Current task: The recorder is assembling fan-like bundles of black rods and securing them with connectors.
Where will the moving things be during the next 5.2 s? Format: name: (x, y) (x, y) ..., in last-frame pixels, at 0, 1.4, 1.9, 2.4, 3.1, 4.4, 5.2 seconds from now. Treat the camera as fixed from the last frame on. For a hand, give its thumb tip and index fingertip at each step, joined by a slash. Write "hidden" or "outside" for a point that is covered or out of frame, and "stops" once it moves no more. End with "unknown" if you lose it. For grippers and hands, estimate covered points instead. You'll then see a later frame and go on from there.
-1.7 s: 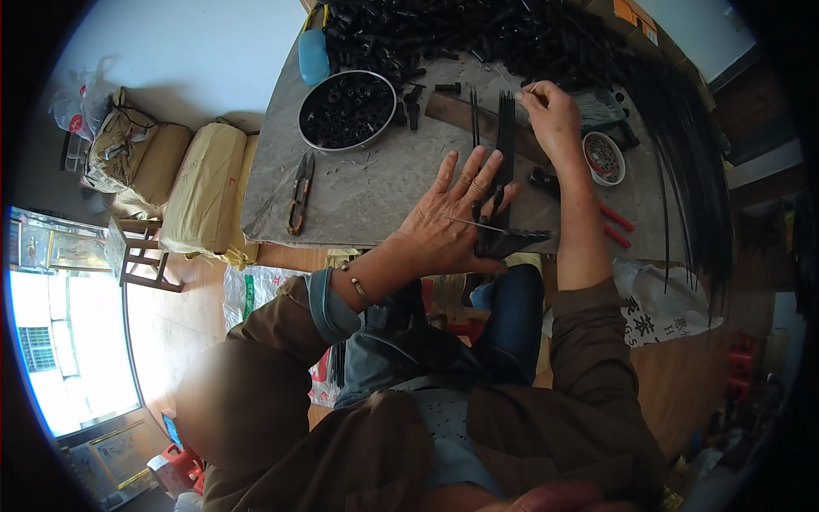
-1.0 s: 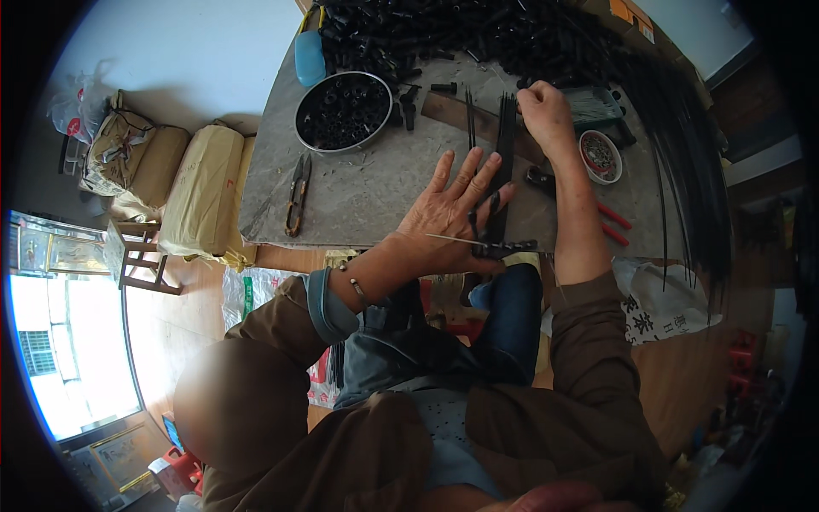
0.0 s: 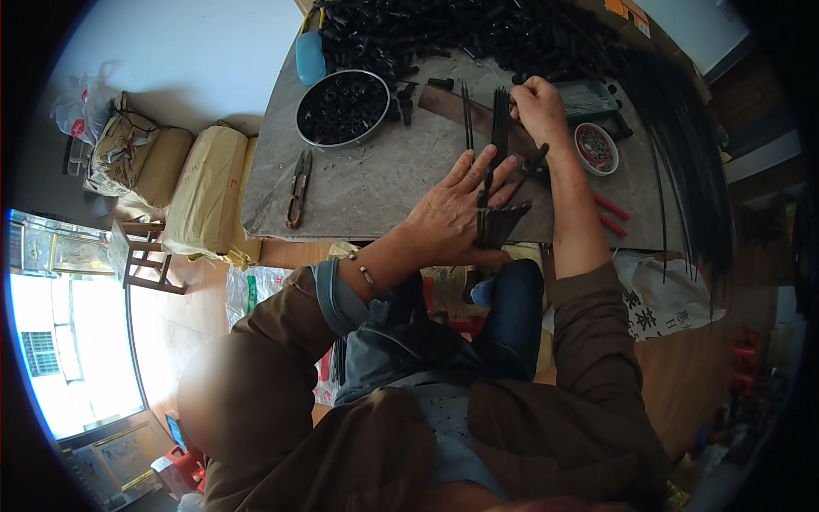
red-handled pliers: (594, 209) (577, 152) (557, 126) (551, 119) (565, 133) (535, 91) (502, 90)
right hand: (514, 88)/(515, 97) (582, 165)/(591, 162) (576, 142)/(580, 127) (568, 131)/(574, 114) (571, 149)/(590, 138) (554, 106)/(545, 86) (512, 104)/(520, 87)

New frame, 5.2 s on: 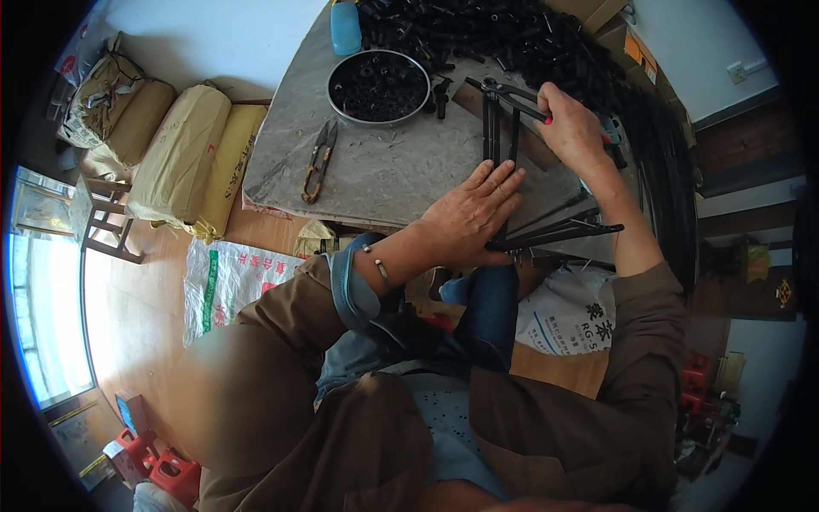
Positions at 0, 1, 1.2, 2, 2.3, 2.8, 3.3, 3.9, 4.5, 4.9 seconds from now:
bundle of black hinged rods: (503, 215) (516, 217) (520, 218) (513, 213) (509, 216) (510, 214) (517, 213) (519, 215) (516, 217) (521, 234)
red-handled pliers: (532, 106) (568, 200) stops
left hand: (505, 257)/(517, 195) (504, 251)/(512, 196) (507, 252)/(516, 198) (500, 255)/(521, 195) (495, 266)/(516, 204) (505, 265)/(510, 186) (503, 264)/(516, 188) (502, 256)/(512, 180) (502, 246)/(513, 168) (561, 176)/(565, 161)
right hand: (534, 120)/(547, 108) (566, 215)/(578, 206) (569, 199)/(578, 193) (526, 131)/(520, 118) (513, 114)/(507, 103) (514, 112)/(507, 103) (593, 126)/(576, 124) (564, 148)/(581, 96) (573, 135)/(567, 120) (580, 135)/(571, 113)

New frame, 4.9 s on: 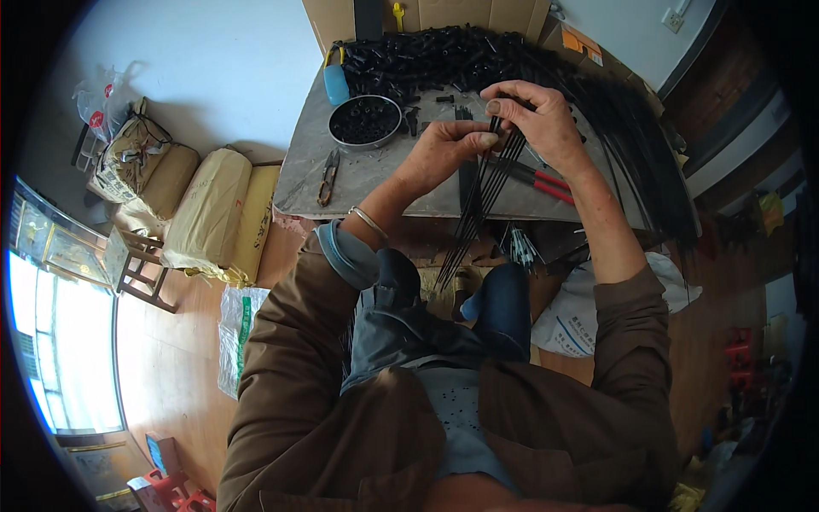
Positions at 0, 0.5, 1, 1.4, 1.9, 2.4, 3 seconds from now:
left hand: (494, 139)/(501, 133) (496, 141)/(497, 134) (494, 132)/(500, 121) (487, 131)/(494, 121) (484, 130)/(489, 118) stops
right hand: (491, 103)/(485, 94) (499, 96)/(488, 87) (509, 81)/(500, 79) (511, 86)/(516, 89) (504, 93)/(507, 90) (501, 92)/(505, 91) (496, 90)/(500, 90)

